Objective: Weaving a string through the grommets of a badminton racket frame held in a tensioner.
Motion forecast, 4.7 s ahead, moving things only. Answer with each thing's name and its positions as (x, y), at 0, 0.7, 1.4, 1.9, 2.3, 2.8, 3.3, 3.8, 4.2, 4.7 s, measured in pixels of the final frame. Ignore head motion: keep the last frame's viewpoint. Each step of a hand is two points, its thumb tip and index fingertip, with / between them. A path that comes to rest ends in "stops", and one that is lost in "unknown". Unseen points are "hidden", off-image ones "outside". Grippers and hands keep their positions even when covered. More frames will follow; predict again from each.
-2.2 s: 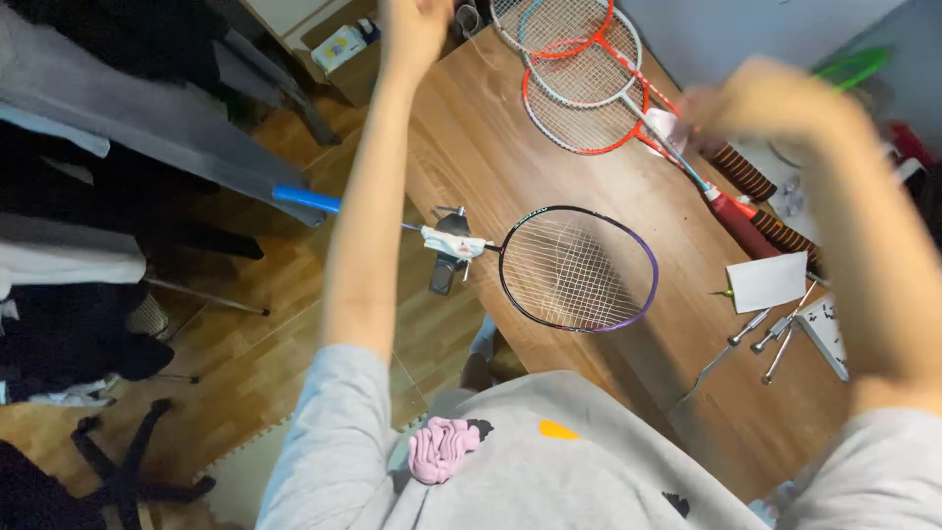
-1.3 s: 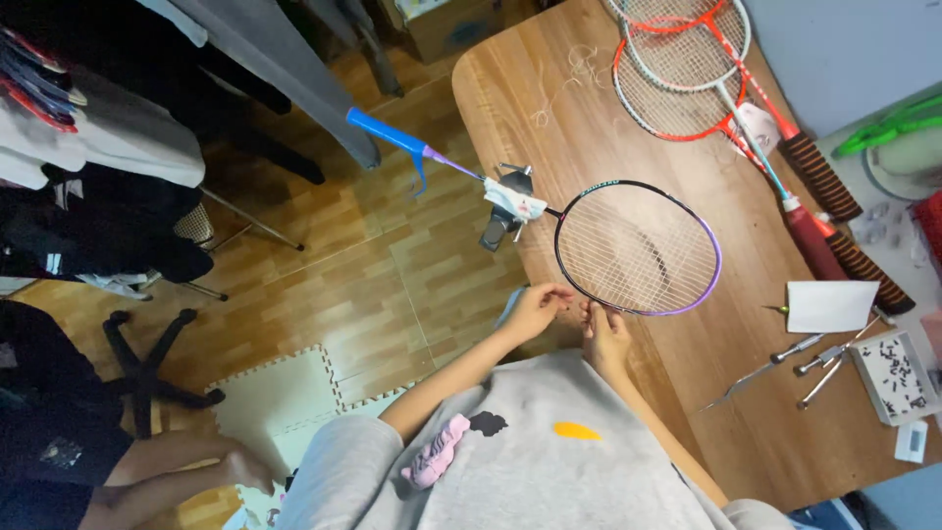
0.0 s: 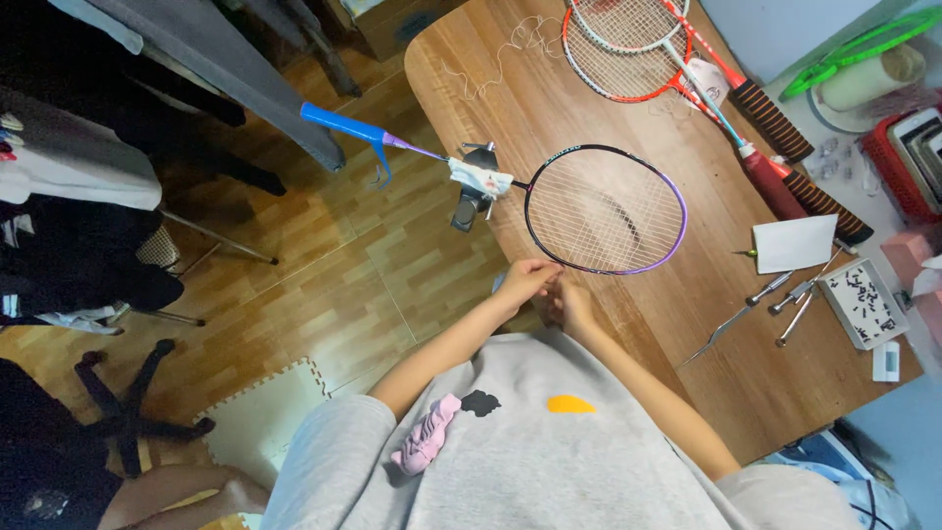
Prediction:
thin white racket string: (553, 280) (525, 309) (499, 304) (468, 299) (479, 324) (510, 293) (481, 311) (481, 285) (498, 304) (502, 306)
left hand: (556, 267)/(562, 269) (516, 332)/(514, 346) (447, 323)/(452, 336) (444, 308)/(451, 317) (420, 349)/(416, 355) (486, 321)/(499, 317) (444, 303)/(443, 274) (440, 298)/(450, 298) (417, 307)/(411, 304) (460, 330)/(458, 335)
right hand: (561, 273)/(550, 286) (546, 291)/(538, 291) (503, 316)/(495, 316) (507, 297)/(492, 279) (512, 300)/(506, 314) (506, 322)/(495, 300) (474, 336)/(473, 341) (539, 277)/(527, 264) (488, 312)/(489, 326) (558, 277)/(550, 275)

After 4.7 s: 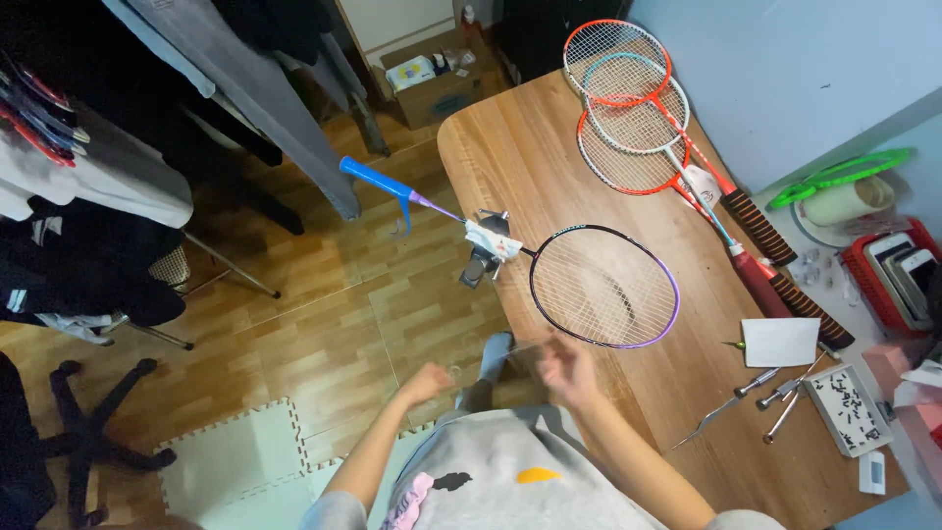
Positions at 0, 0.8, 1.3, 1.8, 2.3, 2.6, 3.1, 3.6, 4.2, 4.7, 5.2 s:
thin white racket string: (500, 358) (497, 364) (431, 382) (574, 326) (613, 247) (612, 240) (616, 239) (648, 207) (663, 222) (825, 154) (837, 117)
left hand: (456, 377)/(453, 382) (470, 383)/(479, 388) (283, 379)/(285, 376) (390, 376)/(379, 375) (414, 363)/(408, 352) (412, 345)/(407, 332) (420, 335)/(418, 323) (419, 338)/(417, 330) (497, 329)/(505, 327) (610, 230)/(624, 200) (607, 201)/(615, 201)
right hand: (559, 335)/(551, 332) (539, 357)/(526, 340) (499, 390)/(496, 385) (626, 260)/(635, 245) (624, 232)/(631, 230) (620, 229)/(628, 224) (619, 224)/(614, 239) (698, 148)/(686, 158) outside/(913, 20) unknown

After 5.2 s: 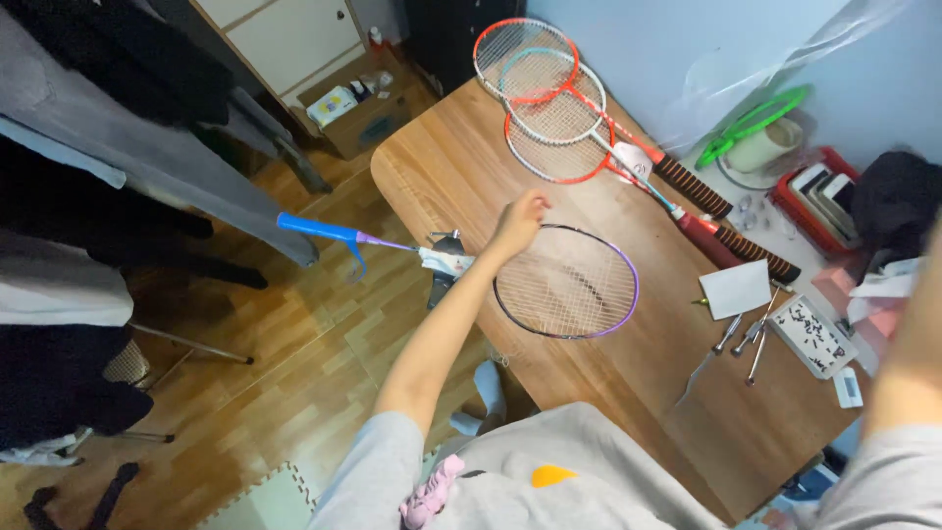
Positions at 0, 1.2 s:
thin white racket string: (721, 96) (549, 223)
left hand: (541, 210)/(548, 208) (526, 235)/(524, 219)
right hand: (841, 66)/(841, 66) (573, 218)/(574, 221)

